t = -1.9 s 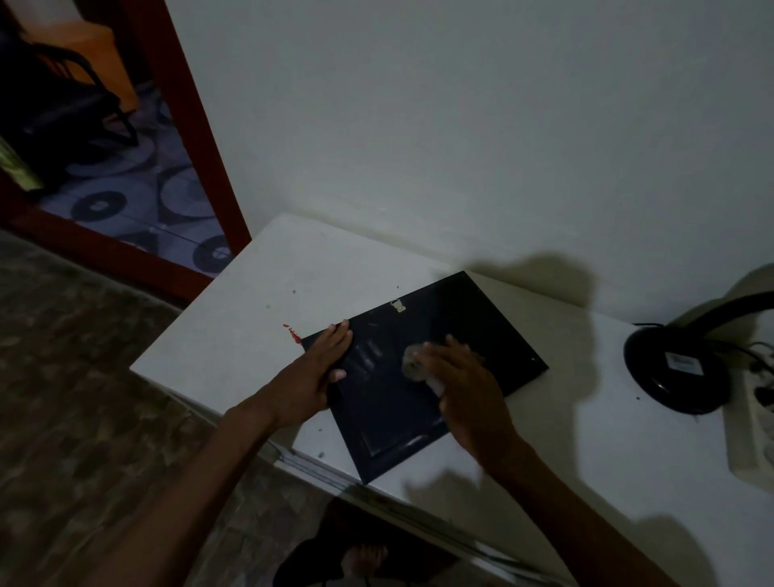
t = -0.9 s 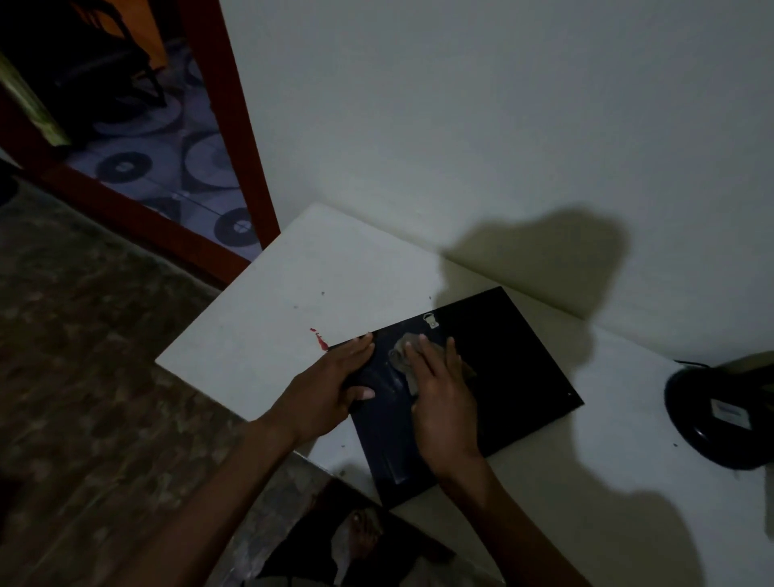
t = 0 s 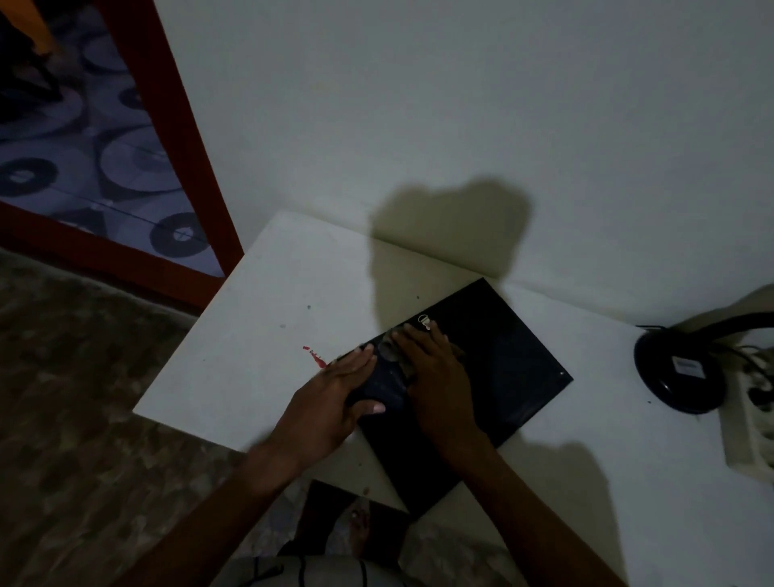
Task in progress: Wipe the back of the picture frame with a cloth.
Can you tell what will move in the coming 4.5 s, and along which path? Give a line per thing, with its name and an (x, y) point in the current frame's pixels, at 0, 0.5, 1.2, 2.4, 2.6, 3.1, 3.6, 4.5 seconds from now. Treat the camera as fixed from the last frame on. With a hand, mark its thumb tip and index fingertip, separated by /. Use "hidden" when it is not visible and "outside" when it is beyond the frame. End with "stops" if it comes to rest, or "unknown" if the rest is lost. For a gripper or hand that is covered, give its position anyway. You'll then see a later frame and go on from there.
small grey cloth: (393, 349) (417, 345) (439, 392) (406, 386) (390, 401) (328, 360) (333, 342) (361, 390)
left hand: (383, 402)/(376, 352) (384, 401)/(381, 348) (369, 403)/(376, 358) (349, 392)/(373, 358) (352, 388)/(363, 353) (364, 379)/(318, 320) (341, 345)/(337, 315) (362, 420)/(392, 382)
right hand: (402, 369)/(397, 331) (431, 382)/(421, 331) (456, 438)/(443, 382) (416, 428)/(405, 375) (409, 447)/(396, 387) (327, 404)/(328, 348) (438, 365)/(437, 326) (443, 370)/(441, 341)

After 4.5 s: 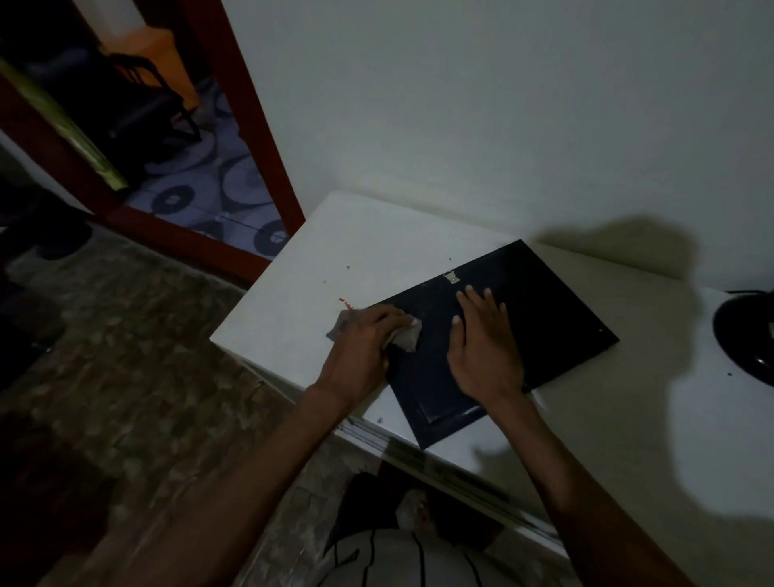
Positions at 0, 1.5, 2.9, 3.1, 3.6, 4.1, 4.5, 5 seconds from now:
small grey cloth: (377, 329) (389, 327) (411, 394) (410, 360) (404, 379) (411, 385) (401, 380) (389, 366)
left hand: (378, 356)/(406, 324) (399, 352)/(425, 330) (400, 433)/(454, 412) (409, 392)/(453, 366) (405, 414)/(439, 403) (399, 409)/(447, 410) (400, 402)/(439, 400) (377, 388)/(423, 383)
right hand: (460, 317)/(463, 293) (478, 328)/(480, 299) (507, 344)/(495, 314) (509, 345)/(502, 311) (523, 345)/(510, 318) (524, 344)/(510, 320) (520, 352)/(511, 318) (526, 349)/(511, 316)

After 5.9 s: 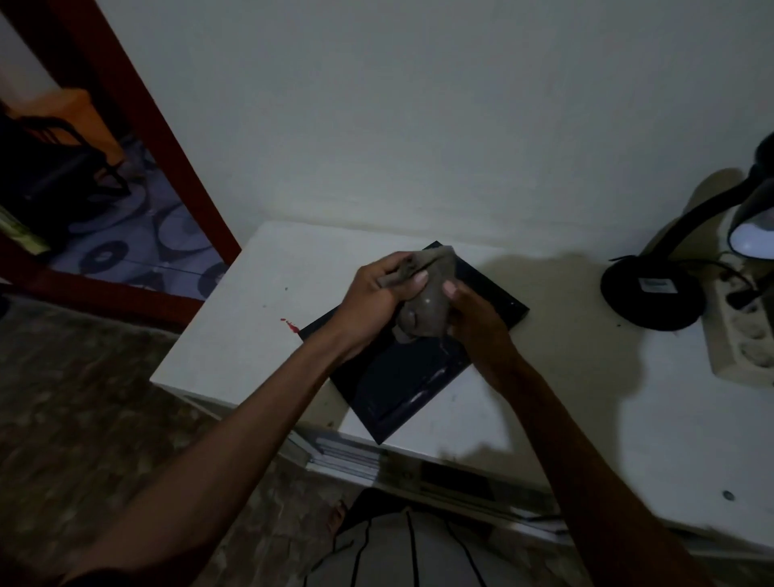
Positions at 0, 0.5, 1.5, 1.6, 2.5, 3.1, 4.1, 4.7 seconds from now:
small grey cloth: (424, 290) (448, 323) (399, 349) (392, 357) (400, 337) (401, 313) (421, 249) (421, 264)
left hand: (425, 279)/(430, 262) (432, 299)/(436, 287) (352, 343)/(357, 317) (351, 343)/(357, 317) (365, 301)/(371, 274) (374, 290)/(386, 282) (378, 276)/(387, 279) (384, 279)/(389, 279)
right hand: (442, 287)/(423, 282) (463, 296)/(435, 300) (387, 363)/(391, 350) (381, 375)/(383, 363) (394, 357)/(389, 336) (397, 329)/(395, 315) (425, 263)/(417, 250) (426, 282)/(416, 266)

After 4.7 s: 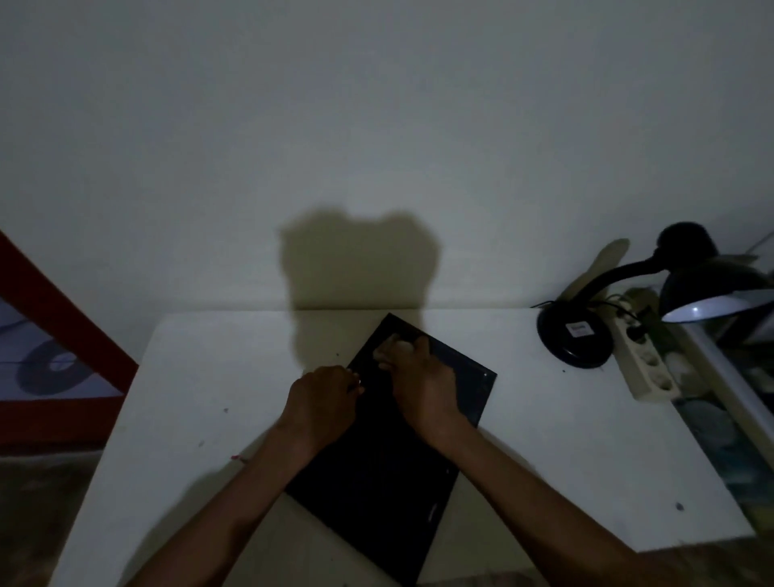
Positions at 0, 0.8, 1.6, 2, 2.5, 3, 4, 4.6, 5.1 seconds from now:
small grey cloth: (392, 351) (432, 327) (488, 391) (492, 381) (475, 425) (466, 452) (430, 538) (411, 464) (382, 447)
left hand: (360, 380)/(359, 374) (398, 359)/(395, 339) (433, 399)/(398, 338) (434, 404)/(403, 338) (434, 402)/(395, 338) (426, 437)/(417, 389) (396, 463)/(400, 408) (305, 516)/(344, 394) (305, 514)/(342, 383)
right hand: (402, 371)/(385, 354) (431, 342)/(437, 331) (481, 402)/(486, 392) (491, 395)/(492, 379) (470, 434)/(477, 425) (458, 463)/(464, 447) (421, 546)/(421, 521) (405, 491)/(409, 460) (376, 479)/(382, 447)

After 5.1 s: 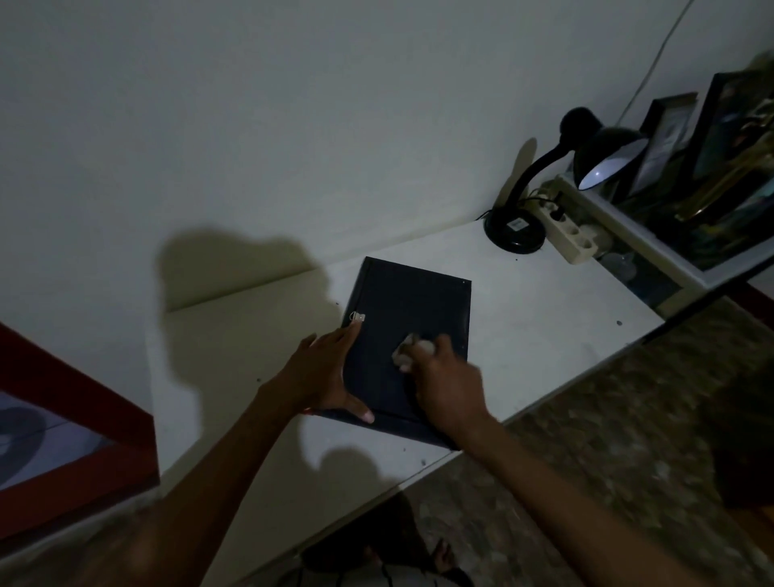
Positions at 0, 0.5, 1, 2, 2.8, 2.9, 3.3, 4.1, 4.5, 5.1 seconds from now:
small grey cloth: (411, 352) (393, 375) (424, 350) (450, 326) (494, 282) (490, 273) (481, 278) (481, 298) (473, 297) (481, 290)
left hand: (375, 418)/(359, 315) (371, 422)/(359, 314) (350, 330)/(353, 307) (359, 314)/(356, 314) (445, 328)/(445, 279) stops
right hand: (416, 377)/(410, 352) (389, 402)/(387, 378) (419, 360)/(418, 347) (445, 327)/(448, 318) (497, 282)/(490, 276) (493, 275)/(486, 269) (489, 293)/(478, 283) (479, 303)/(472, 296) (476, 302)/(468, 292) (481, 304)/(473, 289)

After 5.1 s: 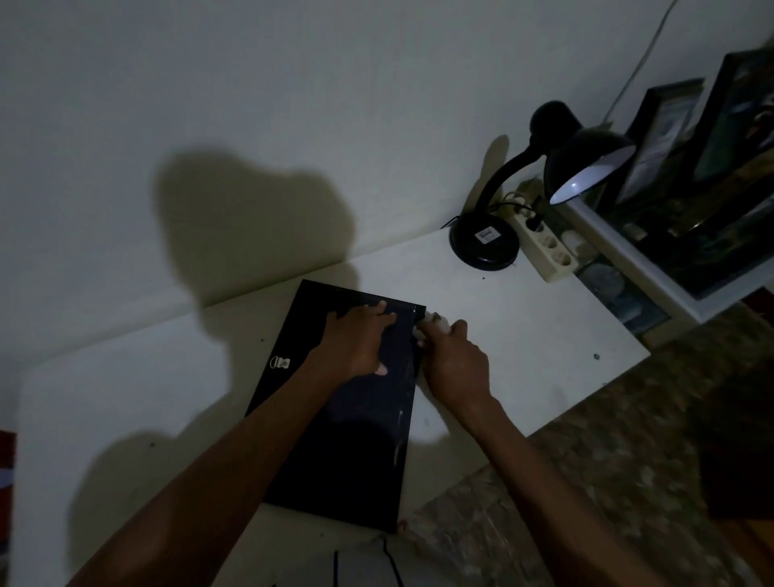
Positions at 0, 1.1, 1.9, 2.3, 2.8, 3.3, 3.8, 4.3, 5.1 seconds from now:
small grey cloth: (432, 326) (446, 340) (427, 332) (424, 353) (436, 350) (433, 355) (426, 352) (437, 324) (431, 345)
left hand: (383, 374)/(391, 310) (385, 371)/(390, 314) (373, 410)/(377, 337) (375, 407)/(372, 339) (397, 416)/(309, 339) (404, 421)/(321, 339) (397, 420)/(323, 341) (396, 411)/(321, 344) (378, 409)/(319, 376)
right hand: (431, 343)/(424, 322) (441, 369)/(430, 341) (430, 343)/(415, 327) (427, 365)/(413, 349) (434, 352)/(423, 340) (433, 357)/(427, 344) (431, 365)/(424, 349) (444, 345)/(432, 328) (445, 363)/(419, 349)

